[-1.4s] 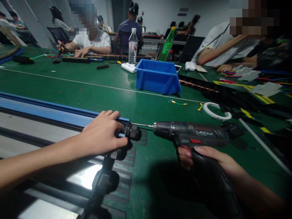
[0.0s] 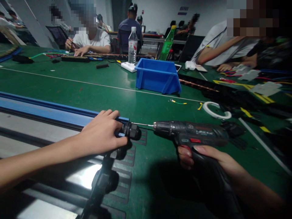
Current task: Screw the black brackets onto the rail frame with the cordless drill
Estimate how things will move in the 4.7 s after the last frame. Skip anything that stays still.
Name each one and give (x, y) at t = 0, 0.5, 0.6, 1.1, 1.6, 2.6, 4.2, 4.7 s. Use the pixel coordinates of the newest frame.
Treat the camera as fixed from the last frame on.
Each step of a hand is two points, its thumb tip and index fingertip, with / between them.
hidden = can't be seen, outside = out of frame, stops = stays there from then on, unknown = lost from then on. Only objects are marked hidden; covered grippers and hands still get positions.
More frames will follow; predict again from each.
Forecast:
left hand: (127, 137)/(119, 134) (127, 137)/(118, 135) (127, 137)/(118, 135) (127, 137)/(118, 135) (127, 137)/(118, 135) (127, 137)/(118, 136) (128, 137)/(118, 135) (130, 126)/(117, 131)
right hand: (195, 146)/(188, 155) (192, 147)/(189, 158) (193, 147)/(188, 157) (195, 147)/(189, 154) (192, 146)/(189, 157) (191, 144)/(190, 155) (194, 144)/(182, 146) (193, 135)/(174, 137)

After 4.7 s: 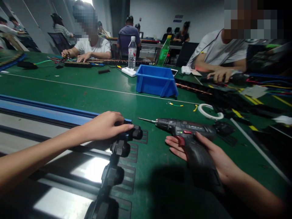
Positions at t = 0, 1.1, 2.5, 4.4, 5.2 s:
black and red cordless drill: (190, 137) (188, 138) (186, 138) (181, 141) (181, 141)
left hand: (133, 127)/(121, 131) (128, 137)/(137, 124) stops

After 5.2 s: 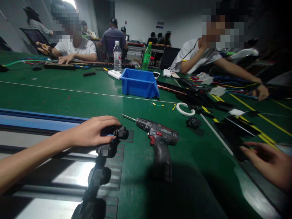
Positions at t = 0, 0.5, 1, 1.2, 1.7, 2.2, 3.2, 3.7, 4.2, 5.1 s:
black and red cordless drill: (160, 138) (160, 138) (160, 138) (160, 138) (160, 138) (160, 138) (160, 138) (160, 138) (160, 138) (196, 125)
small dark screw: hidden hidden hidden hidden hidden (120, 132) (120, 130) (115, 127) (115, 124) (109, 120)
left hand: (115, 137)/(122, 126) (115, 137)/(122, 127) (115, 139)/(122, 127) (114, 131)/(120, 126) (120, 135)/(117, 135) (119, 132)/(119, 135) (116, 132)/(118, 132) (115, 128)/(115, 128) (113, 126)/(113, 125) (107, 121)/(107, 121)

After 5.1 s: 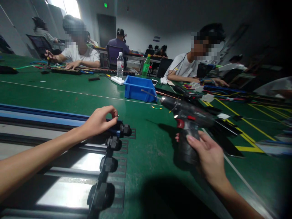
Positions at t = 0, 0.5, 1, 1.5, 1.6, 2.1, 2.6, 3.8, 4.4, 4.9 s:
black and red cordless drill: (188, 122) (179, 129) (168, 134) stops
small dark screw: (118, 117) (118, 115) (118, 117) (120, 117) (120, 118) (121, 119) (121, 119) (123, 120) (121, 118) (121, 117)
left hand: (116, 118)/(116, 118) (115, 117)/(116, 117) (116, 118)/(117, 118) (118, 119)/(119, 119) (118, 119)/(119, 119) (118, 120)/(121, 119) (119, 120)/(121, 119) (119, 121)/(125, 119) (119, 118)/(120, 117) (120, 118)/(119, 119)
right hand: (187, 136)/(188, 131) (186, 118)/(170, 130) (174, 123)/(164, 137) (170, 125)/(164, 141) (170, 126)/(163, 140) stops

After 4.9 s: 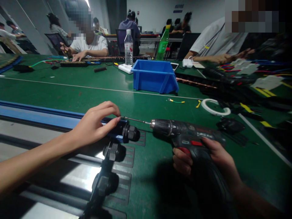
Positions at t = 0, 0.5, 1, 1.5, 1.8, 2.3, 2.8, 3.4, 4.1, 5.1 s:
small dark screw: (124, 117) (125, 117) (125, 117) (124, 117) (125, 117) (126, 116) (126, 116) (126, 115) (127, 114) (133, 111)
left hand: (120, 120)/(120, 121) (120, 122)/(123, 120) (120, 119)/(122, 117) (118, 119)/(121, 120) (118, 120)/(122, 119) (118, 118)/(122, 117) (119, 117)/(118, 118) (119, 115)/(117, 122) (119, 119)/(119, 122) (121, 124)/(110, 132)
right hand: (200, 136)/(188, 156) (200, 136)/(190, 159) (200, 136)/(191, 160) (199, 136)/(192, 159) (198, 135)/(191, 158) (199, 135)/(192, 160) (199, 134)/(193, 158) (199, 134)/(192, 158) (199, 136)/(194, 150) (201, 139)/(184, 150)

